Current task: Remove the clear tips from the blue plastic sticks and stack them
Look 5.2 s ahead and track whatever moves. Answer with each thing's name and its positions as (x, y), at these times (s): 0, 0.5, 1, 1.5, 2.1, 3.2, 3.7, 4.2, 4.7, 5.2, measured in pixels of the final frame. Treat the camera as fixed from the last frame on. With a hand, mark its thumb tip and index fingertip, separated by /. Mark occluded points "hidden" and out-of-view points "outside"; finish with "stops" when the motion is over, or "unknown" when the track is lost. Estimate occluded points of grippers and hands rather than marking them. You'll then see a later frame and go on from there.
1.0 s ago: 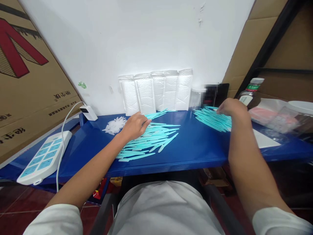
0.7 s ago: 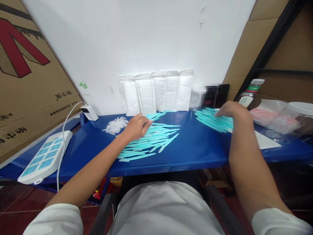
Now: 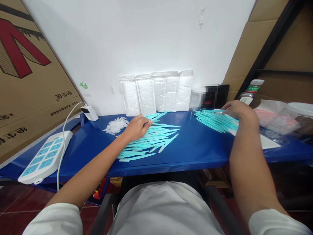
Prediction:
small bunch of blue plastic sticks: hidden (166, 125) (163, 125) (181, 107) (211, 110) hidden hidden hidden hidden hidden
left hand: (152, 122)/(145, 129) (156, 127)/(152, 130) (157, 128)/(153, 130) (145, 117)/(141, 122) (138, 115)/(132, 123) (127, 117)/(124, 122) (125, 119)/(124, 120) (141, 122)/(139, 122) (149, 128)/(147, 129) (151, 125)/(150, 126)
right hand: (223, 113)/(222, 111) (168, 120)/(165, 118) (162, 127)/(164, 129) (183, 110)/(182, 113) (214, 113)/(212, 112) (211, 107)/(211, 108) (210, 106)/(210, 107) (169, 125)/(167, 120) (166, 126)/(167, 126) (169, 120)/(170, 123)

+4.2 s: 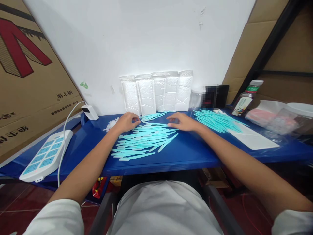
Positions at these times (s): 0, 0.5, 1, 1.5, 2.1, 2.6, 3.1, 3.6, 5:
small bunch of blue plastic sticks: (159, 124) (159, 124) (161, 120) (161, 119) (160, 122) (164, 118) (165, 121) (167, 121) (163, 122)
left hand: (141, 122)/(139, 122) (149, 128)/(147, 128) (151, 124)/(149, 126) (153, 123)/(151, 127) (155, 126)/(154, 129) (156, 128)/(155, 130) (156, 127)/(155, 130) (159, 130)/(158, 132) (163, 136)/(158, 136)
right hand: (169, 125)/(167, 120) (166, 125)/(167, 126) (169, 120)/(170, 123) (168, 119)/(168, 123) (165, 122)/(165, 123) (170, 112)/(169, 114) (172, 114)/(173, 118) (178, 119)/(180, 120) (167, 122)/(168, 126)

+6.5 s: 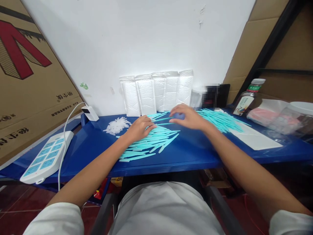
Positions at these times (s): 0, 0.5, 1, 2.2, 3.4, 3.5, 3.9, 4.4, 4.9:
small bunch of blue plastic sticks: (164, 121) (161, 121) (204, 102) (211, 111) hidden hidden hidden hidden hidden
bunch of blue plastic sticks: (156, 116) (156, 116) (156, 116) (156, 116) (156, 116) (156, 116) (150, 118) (149, 119) (151, 121)
left hand: (156, 127)/(155, 128) (157, 125)/(154, 127) (127, 115)/(124, 119) (121, 119)/(118, 119) (140, 118)/(142, 116) (144, 119)/(146, 117) (146, 122)/(148, 120) stops
right hand: (171, 120)/(171, 118) (164, 122)/(166, 126) (204, 105)/(205, 105) (212, 110)/(214, 110) (191, 107)/(191, 109) (178, 113)/(175, 112) (156, 119)/(151, 116) stops

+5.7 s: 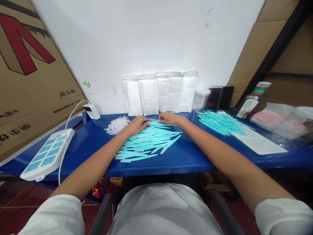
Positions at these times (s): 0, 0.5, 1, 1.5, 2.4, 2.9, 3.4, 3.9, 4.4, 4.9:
bunch of blue plastic sticks: (155, 121) (155, 119) (155, 115) (155, 115) (158, 114) (162, 113) (166, 110) (160, 113) (157, 115) (157, 117)
left hand: (150, 123)/(151, 122) (152, 124)/(150, 124) (151, 119)/(150, 124) (150, 122)/(149, 124) (155, 126)/(152, 126) (156, 126)/(154, 126) (158, 128)/(155, 128) stops
right hand: (158, 123)/(160, 123) (160, 120)/(161, 120) (159, 114)/(159, 115) (160, 115)/(160, 116) (157, 112)/(158, 113) (171, 115)/(172, 114) (169, 105)/(172, 107) (161, 112)/(162, 112) (160, 117)/(158, 116) (160, 119)/(161, 120)

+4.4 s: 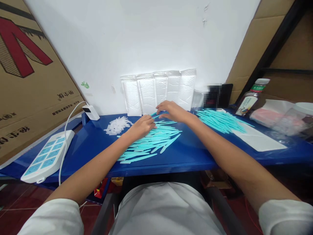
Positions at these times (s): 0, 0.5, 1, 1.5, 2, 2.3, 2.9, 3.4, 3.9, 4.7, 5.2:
bunch of blue plastic sticks: (156, 115) (156, 116) (158, 117) (168, 106) (160, 114) (160, 114) (158, 116) (164, 113) (201, 108) hidden hidden
left hand: (157, 127)/(154, 128) (157, 129)/(153, 129) (158, 130)/(153, 131) (154, 126)/(150, 127) (157, 128)/(153, 130) (158, 128)/(154, 130) (160, 131)/(154, 131) (159, 131)/(154, 131) (154, 121)/(152, 122) stops
right hand: (159, 117)/(157, 116) (160, 118)/(160, 119) (162, 118)/(163, 119) (175, 107)/(174, 111) (168, 112)/(167, 114) (167, 112)/(167, 114) (163, 115)/(162, 118) (169, 111)/(168, 114) (207, 111)/(206, 111) (215, 114)/(214, 111) (204, 124)/(207, 121)

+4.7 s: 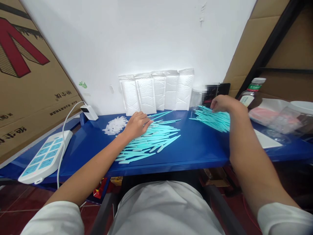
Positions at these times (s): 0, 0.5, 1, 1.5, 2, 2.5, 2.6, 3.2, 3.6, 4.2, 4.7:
small bunch of blue plastic sticks: (161, 115) (162, 115) (163, 117) (158, 120) (160, 119) (194, 115) (194, 115) (198, 116) (198, 115) hidden hidden
left hand: (152, 122)/(150, 124) (152, 122)/(150, 124) (153, 123)/(151, 125) (156, 125)/(152, 126) (155, 123)/(151, 125) (132, 112)/(129, 117) (131, 112)/(128, 118) (123, 116)/(119, 119) (121, 118)/(117, 121) (124, 119)/(121, 120) (122, 117)/(124, 117)
right hand: (213, 113)/(212, 110) (202, 123)/(205, 120) (193, 117)/(198, 117) (160, 125)/(160, 125) (166, 119)/(168, 123) (196, 118)/(201, 118) (197, 119)/(202, 119) (200, 124)/(203, 123) (203, 123)/(203, 121) (193, 118)/(194, 115) (164, 124)/(161, 116)

